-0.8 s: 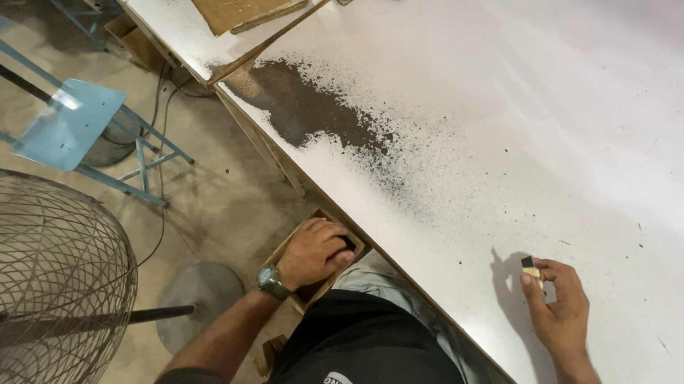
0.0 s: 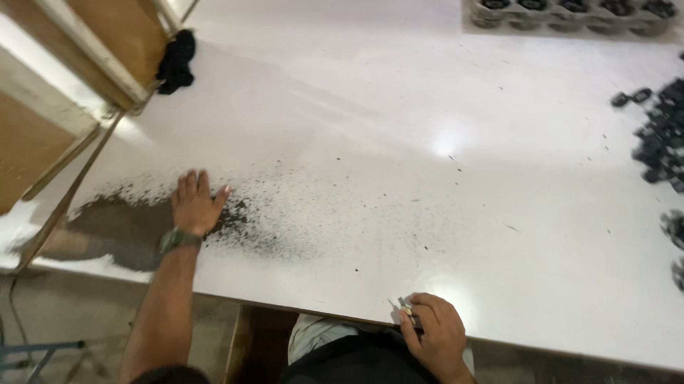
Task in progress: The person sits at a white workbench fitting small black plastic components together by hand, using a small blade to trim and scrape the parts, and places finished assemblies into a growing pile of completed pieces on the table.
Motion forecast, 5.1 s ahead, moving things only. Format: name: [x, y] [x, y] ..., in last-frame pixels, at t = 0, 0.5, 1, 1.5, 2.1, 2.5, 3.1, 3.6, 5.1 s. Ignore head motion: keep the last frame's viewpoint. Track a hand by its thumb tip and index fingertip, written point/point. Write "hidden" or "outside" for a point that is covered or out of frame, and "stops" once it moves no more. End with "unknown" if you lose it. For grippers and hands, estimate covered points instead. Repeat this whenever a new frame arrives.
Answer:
small blade with tape-wrapped handle: [406, 309] [405, 312] [411, 287] [412, 261] [414, 261] [414, 261] [416, 262] [389, 229] [398, 220]
left hand: [232, 181]/[203, 160] [259, 324]/[226, 310] [293, 356]/[282, 344] [352, 330]/[347, 276] outside/[440, 346] outside/[433, 327] [337, 269]/[323, 235] [336, 269]/[321, 239] [368, 291]/[352, 259]
right hand: [403, 312]/[411, 310] [403, 316]/[412, 316] [410, 295]/[416, 291] [411, 296]/[420, 265] [413, 350]/[383, 312] [388, 341]/[383, 314] [427, 269]/[437, 248] [392, 237]/[402, 236] [401, 230]/[403, 214]

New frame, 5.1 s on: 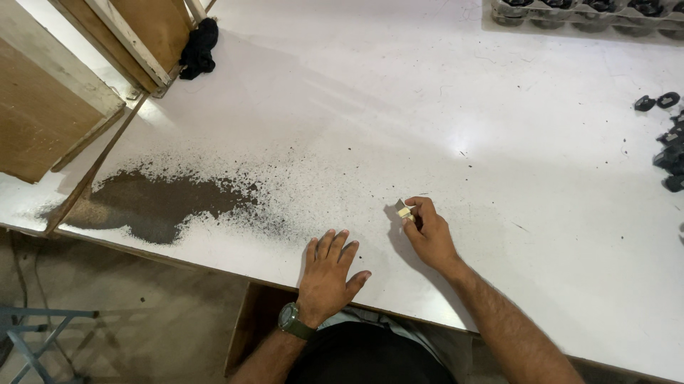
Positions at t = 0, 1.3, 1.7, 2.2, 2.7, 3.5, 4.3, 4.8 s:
small blade with tape-wrapped handle: [404, 210] [398, 222] [409, 222] [402, 222] [401, 224] [394, 229] [399, 221] [401, 218]
left hand: [370, 277]/[356, 245] [404, 312]/[396, 277] stops
right hand: [407, 220]/[410, 204] [401, 225]/[403, 218] [402, 225]/[404, 217] [407, 227]/[407, 218] [406, 229]/[407, 221] [398, 233]/[403, 228] [399, 231]/[404, 219] [405, 223]/[406, 219]

